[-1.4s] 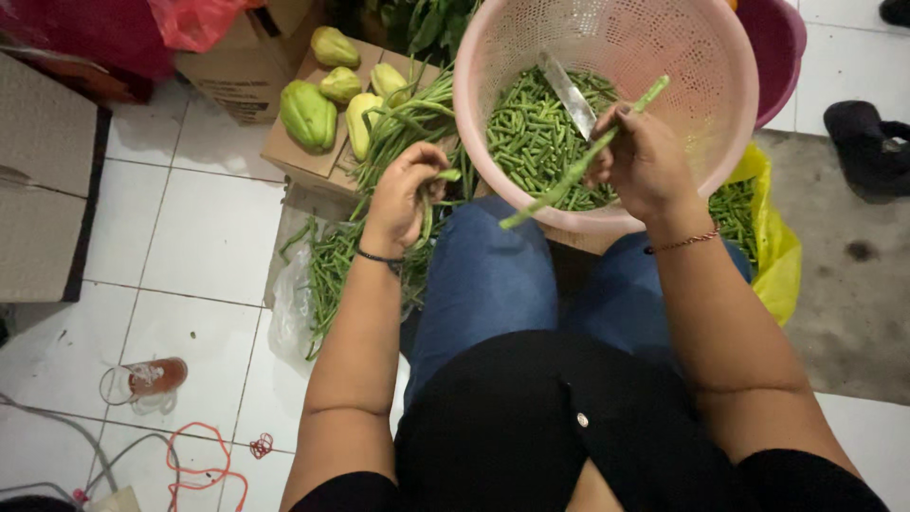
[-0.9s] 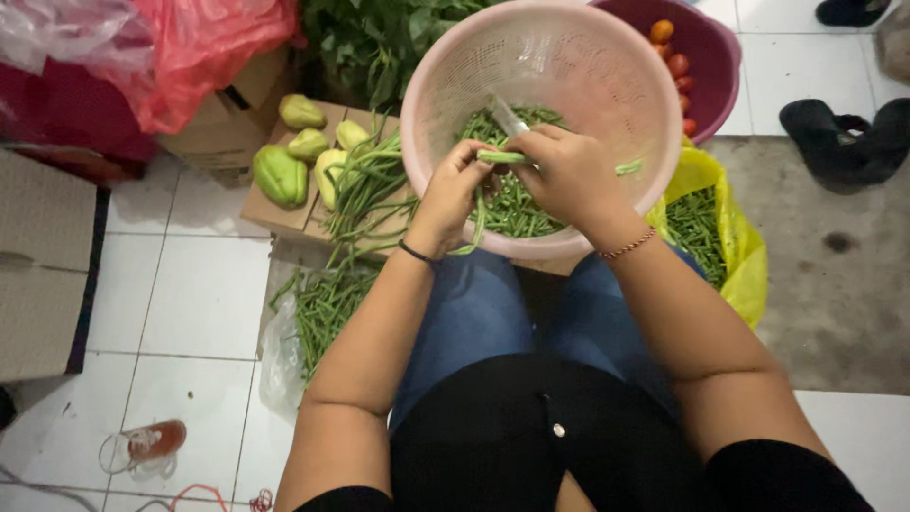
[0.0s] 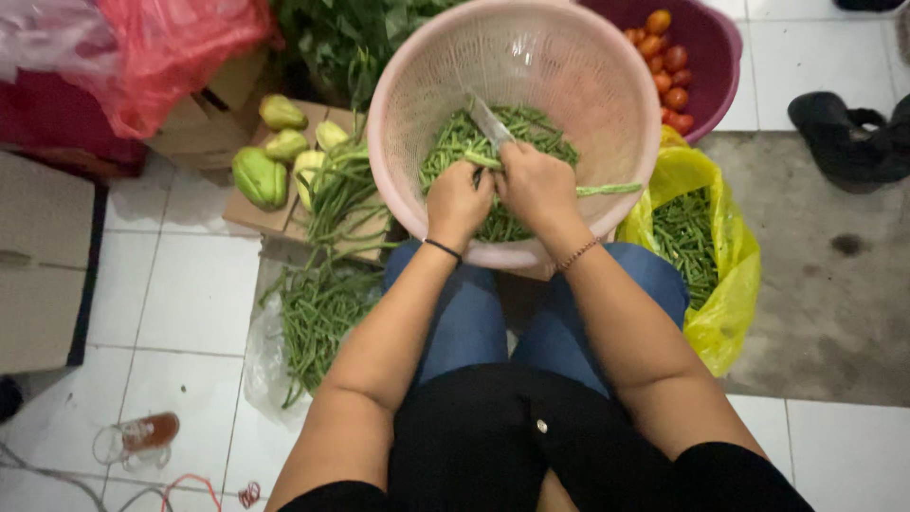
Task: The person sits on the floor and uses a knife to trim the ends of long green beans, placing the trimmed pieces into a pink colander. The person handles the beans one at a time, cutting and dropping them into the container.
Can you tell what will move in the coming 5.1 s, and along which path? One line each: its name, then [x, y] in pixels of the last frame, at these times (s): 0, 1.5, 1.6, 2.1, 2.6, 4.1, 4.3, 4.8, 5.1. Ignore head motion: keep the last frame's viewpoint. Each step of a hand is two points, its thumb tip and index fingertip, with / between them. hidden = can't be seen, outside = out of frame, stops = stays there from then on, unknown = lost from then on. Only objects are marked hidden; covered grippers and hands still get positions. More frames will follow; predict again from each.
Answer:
long green bean: [486, 162] [508, 170] [504, 173] [501, 176] [505, 171] [509, 165] [502, 176] [496, 186] [487, 186]
left hand: [488, 170]/[484, 169] [493, 186]/[492, 184] [491, 184]/[492, 183] [490, 185]/[490, 182] [474, 184]/[477, 171] [467, 177]/[470, 166] [470, 177]/[473, 168] [476, 181]/[478, 172] [478, 184]/[477, 179]

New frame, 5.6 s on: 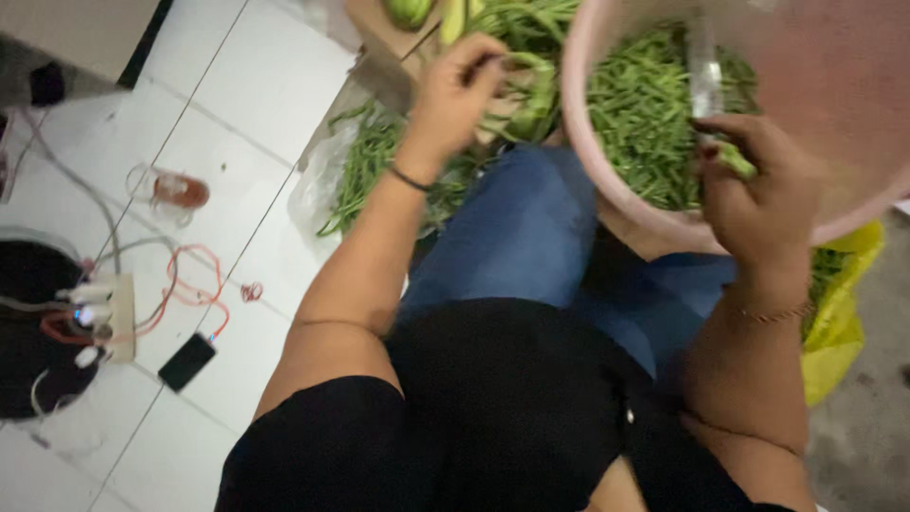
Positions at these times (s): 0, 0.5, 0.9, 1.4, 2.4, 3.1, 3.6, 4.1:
long green bean: [734, 159] [696, 134] [674, 132] [714, 117] [721, 115] [723, 112] [726, 116] [712, 116]
left hand: [499, 64]/[504, 60] [475, 125]/[480, 82] [660, 129]/[679, 107] [707, 118]/[701, 114] [714, 114]/[716, 109] [694, 97]/[719, 73] [716, 118]/[719, 110] [711, 116]/[699, 116]
right hand: [726, 151]/[712, 133] [695, 123]/[637, 132] [664, 151]/[661, 123] [711, 128]/[722, 139] [719, 127]/[726, 123] [723, 128]/[740, 108] [731, 130]/[734, 133] [713, 125]/[716, 125]

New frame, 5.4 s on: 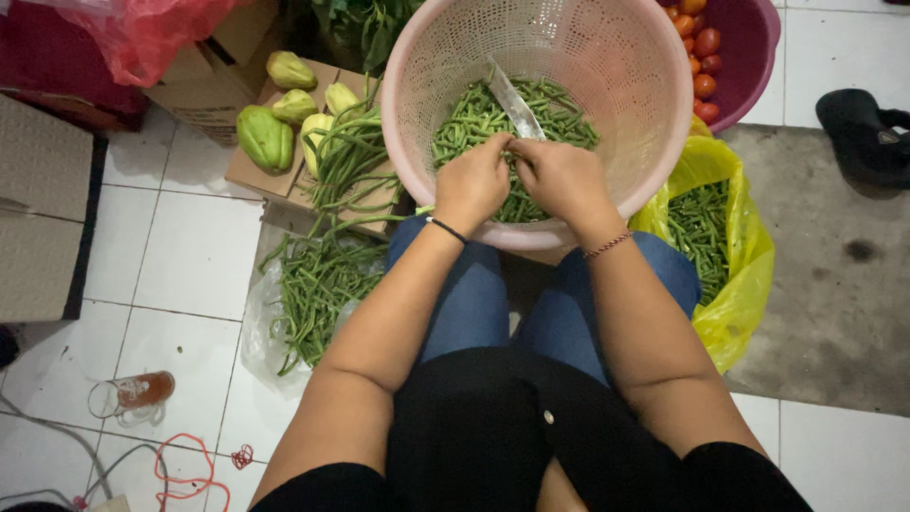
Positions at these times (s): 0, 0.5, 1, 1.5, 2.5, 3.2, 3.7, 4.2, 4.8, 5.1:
long green bean: [508, 151] [512, 149] [510, 154] [410, 169] hidden hidden hidden hidden hidden hidden
bunch of long green beans: [347, 151] [347, 151] [347, 151] [347, 151] [380, 130] [262, 119] hidden hidden [298, 163] [298, 163]
long green bean: hidden hidden hidden hidden hidden hidden hidden hidden [356, 215] [332, 208]
left hand: [501, 159]/[508, 137] [498, 150]/[499, 147] [505, 154]/[503, 153] [395, 171]/[399, 158] [365, 176]/[316, 149] [181, 159]/[171, 136] unknown
right hand: [518, 162]/[515, 147] [523, 161]/[524, 149] [518, 159]/[527, 158] [530, 169]/[528, 158] [544, 189]/[545, 185] [544, 192]/[551, 187] [500, 194]/[498, 183] [514, 196]/[511, 186] [513, 196]/[519, 189] [504, 206]/[508, 198]

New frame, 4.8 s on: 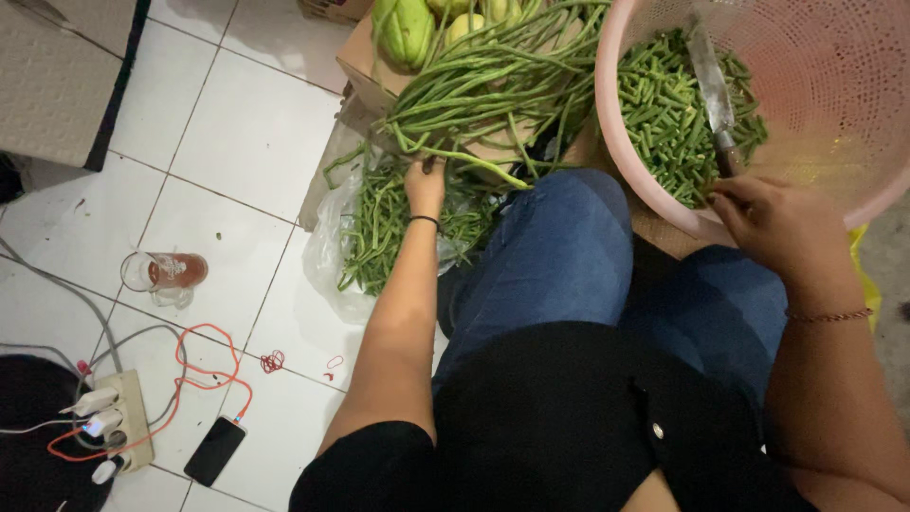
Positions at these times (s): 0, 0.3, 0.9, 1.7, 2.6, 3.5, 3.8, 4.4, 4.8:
kitchen knife: [715, 100] [715, 100] [715, 100] [715, 100] [715, 100] [715, 100] [684, 121] [766, 73] [672, 69]
long green bean: [466, 158] [466, 146] [462, 163] [529, 143] [528, 133] [667, 148] [638, 129] [582, 120] [587, 123]
left hand: [442, 151]/[435, 144] [438, 156]/[434, 156] [388, 172]/[400, 172] [394, 91]/[404, 89] [369, 105]/[372, 90] [644, 154]/[649, 140] [626, 139]/[631, 130] [569, 135]/[577, 130] [573, 141]/[578, 132]
right hand: [714, 197]/[720, 190] [708, 205]/[710, 198] [652, 221]/[654, 210] [627, 190]/[607, 204] [701, 180]/[679, 159] [705, 160]/[707, 145] [696, 136]/[712, 124] [747, 99]/[736, 74] [690, 132]/[670, 85]

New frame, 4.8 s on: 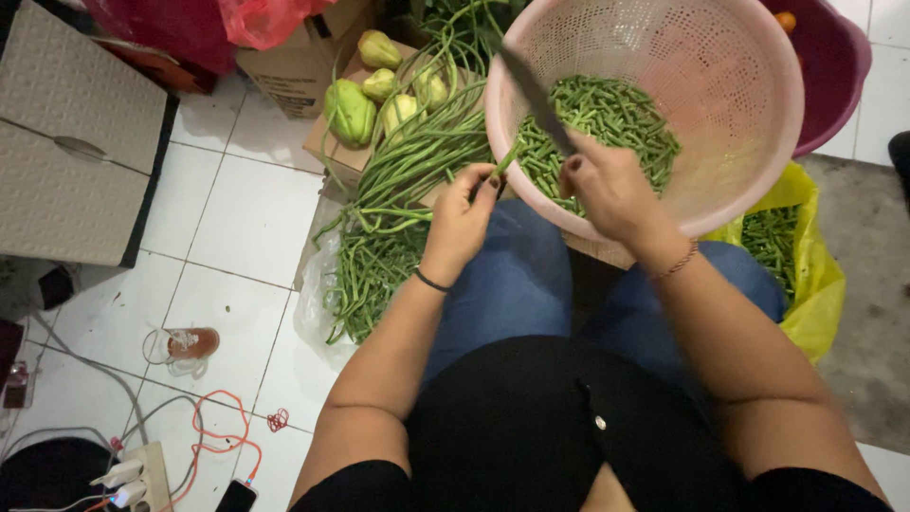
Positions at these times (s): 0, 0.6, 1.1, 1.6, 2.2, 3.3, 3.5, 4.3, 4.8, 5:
kitchen knife: [545, 111] [533, 112] [611, 76] [593, 96] [616, 77] [599, 69] [620, 86] [611, 101] [636, 98] [663, 87]
long green bean: [502, 164] [550, 158] [582, 160] [584, 150] [587, 152] [591, 167] [599, 178] [615, 169] [616, 164] [610, 163]
left hand: [494, 181]/[498, 172] [554, 164]/[559, 163] [570, 174]/[577, 166] [585, 159]/[587, 157] [573, 163]/[580, 157] [581, 179]/[588, 163] [588, 187]/[597, 177] [622, 176]/[629, 160] [610, 174]/[614, 162] [596, 170]/[604, 163]
right hand: [572, 158]/[549, 123] [575, 149]/[560, 137] [642, 117]/[626, 141] [630, 133]/[604, 128] [652, 124]/[627, 97] [634, 113]/[626, 121] [644, 98]/[637, 109] [646, 133]/[635, 145] [664, 135]/[643, 151] [687, 126]/[661, 129]

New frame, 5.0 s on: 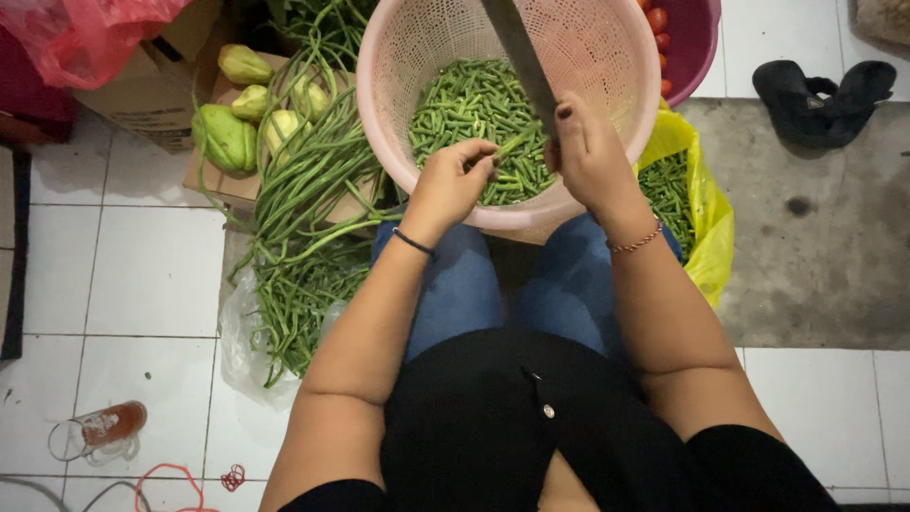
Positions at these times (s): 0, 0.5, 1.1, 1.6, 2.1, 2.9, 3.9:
kitchen knife: [530, 71] [496, 81] [477, 98] [550, 62] [508, 73] [488, 91] [478, 103]
right hand: [562, 106]/[541, 111] [539, 121]/[533, 125] [523, 131]/[505, 110] [580, 99]/[554, 81] [548, 114]/[541, 119] [531, 122]/[520, 124] [523, 135]/[517, 135]

